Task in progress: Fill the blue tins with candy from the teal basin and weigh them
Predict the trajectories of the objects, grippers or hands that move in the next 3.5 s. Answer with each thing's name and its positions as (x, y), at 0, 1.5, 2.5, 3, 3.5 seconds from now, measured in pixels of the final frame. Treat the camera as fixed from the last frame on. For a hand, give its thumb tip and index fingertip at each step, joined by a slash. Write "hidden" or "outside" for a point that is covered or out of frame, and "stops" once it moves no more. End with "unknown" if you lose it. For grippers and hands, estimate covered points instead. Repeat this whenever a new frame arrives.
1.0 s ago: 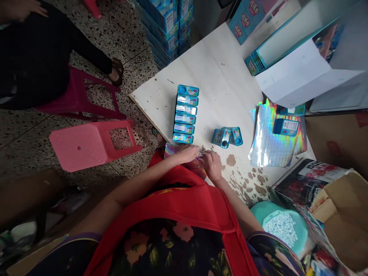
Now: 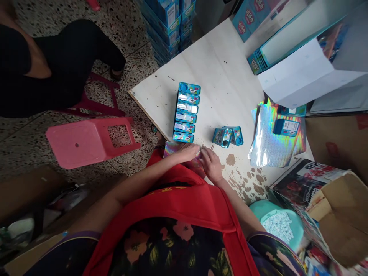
stack of blue tins: (186, 113) (186, 113) (187, 107) (211, 84) (211, 84)
left hand: (197, 151)/(196, 153) (203, 142)/(203, 141) (176, 88)/(175, 84) (173, 96)/(178, 95) unknown
right hand: (200, 159)/(201, 149) (210, 139)/(209, 143) (192, 88)/(199, 87) (201, 95)/(199, 94) (189, 120)/(192, 111)

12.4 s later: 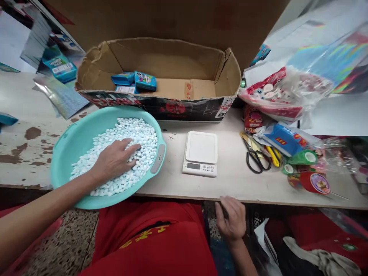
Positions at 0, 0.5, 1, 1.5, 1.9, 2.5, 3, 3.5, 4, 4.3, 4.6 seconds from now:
blue candy tin: (145, 81) (145, 81) (145, 81) (143, 85) (155, 66) (112, 151) (105, 141) (102, 143) (111, 140) (118, 132) (119, 127)
right hand: (218, 203)/(219, 199) (211, 180)/(224, 171) (185, 94)/(183, 77) (145, 93)/(141, 80) (144, 71)/(146, 54) (98, 162)/(108, 147) (90, 154)/(103, 139) (84, 150)/(100, 136) (95, 147)/(105, 136) (102, 142)/(116, 128) (106, 132)/(121, 120)

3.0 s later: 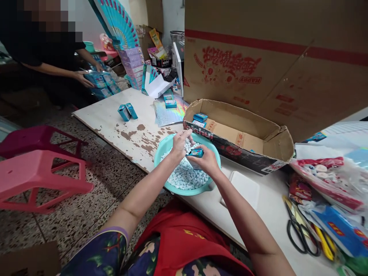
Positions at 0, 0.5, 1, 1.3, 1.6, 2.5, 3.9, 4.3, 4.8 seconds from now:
blue candy tin: (195, 153) (194, 154) (197, 155) (203, 152) (203, 149) (195, 153) (197, 156) (200, 156) (251, 177)
left hand: (193, 131)/(189, 136) (194, 127)/(190, 134) (201, 131)/(198, 137) (187, 134)/(187, 139) (192, 166)/(187, 160) (187, 130)/(185, 134) (195, 131)/(192, 139) (189, 132)/(186, 140) (188, 168)/(188, 162)
right hand: (187, 157)/(193, 152) (187, 154)/(193, 150) (191, 155)/(195, 150) (196, 154)/(201, 149) (199, 150)/(204, 145) (187, 155)/(192, 150) (192, 155)/(195, 151) (195, 157)/(200, 151) (250, 177)/(258, 173)

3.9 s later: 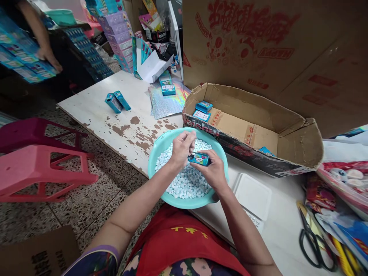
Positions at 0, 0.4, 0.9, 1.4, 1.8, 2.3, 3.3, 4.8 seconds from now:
blue candy tin: (199, 159) (204, 159) (266, 187) (265, 194) (265, 194) (265, 194) (265, 194) (206, 161)
blue candy tin: (204, 107) (204, 107) (204, 107) (204, 107) (210, 107) (209, 102) (226, 212) (225, 212)
left hand: (197, 130)/(193, 140) (189, 132)/(186, 142) (189, 170)/(189, 161) (188, 167)/(186, 166) (214, 107)/(215, 100) (220, 108)/(208, 100) (200, 173)/(200, 173) (199, 131)/(203, 136)
right hand: (193, 160)/(197, 153) (197, 163)/(203, 154) (266, 188)/(276, 182) (301, 207)/(304, 199) (306, 218)/(311, 218) (315, 231)/(319, 231) (224, 215)/(229, 202) (208, 170)/(214, 162)

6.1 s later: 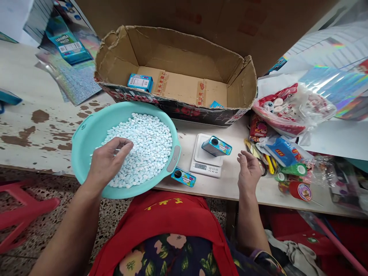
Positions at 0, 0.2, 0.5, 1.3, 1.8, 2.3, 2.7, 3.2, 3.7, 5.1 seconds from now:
blue candy tin: (216, 146) (216, 146) (217, 147) (145, 145) (201, 146) (217, 146) (217, 146) (217, 146) (216, 143) (162, 137)
left hand: (131, 144)/(131, 146) (141, 156)/(142, 151) (137, 157)/(136, 155) (72, 103)/(108, 128) (120, 137)/(122, 144) (131, 150)/(130, 152) (133, 150)/(131, 152) (140, 160)/(140, 154) (144, 151)/(144, 146) (154, 153)/(150, 130)
right hand: (241, 156)/(243, 152) (234, 157)/(237, 150) (218, 154)/(225, 147) (145, 156)/(148, 143) (200, 154)/(205, 143) (226, 155)/(237, 145) (246, 157)/(248, 154) (240, 157)/(239, 152) (215, 150)/(222, 143) (161, 145)/(162, 131)

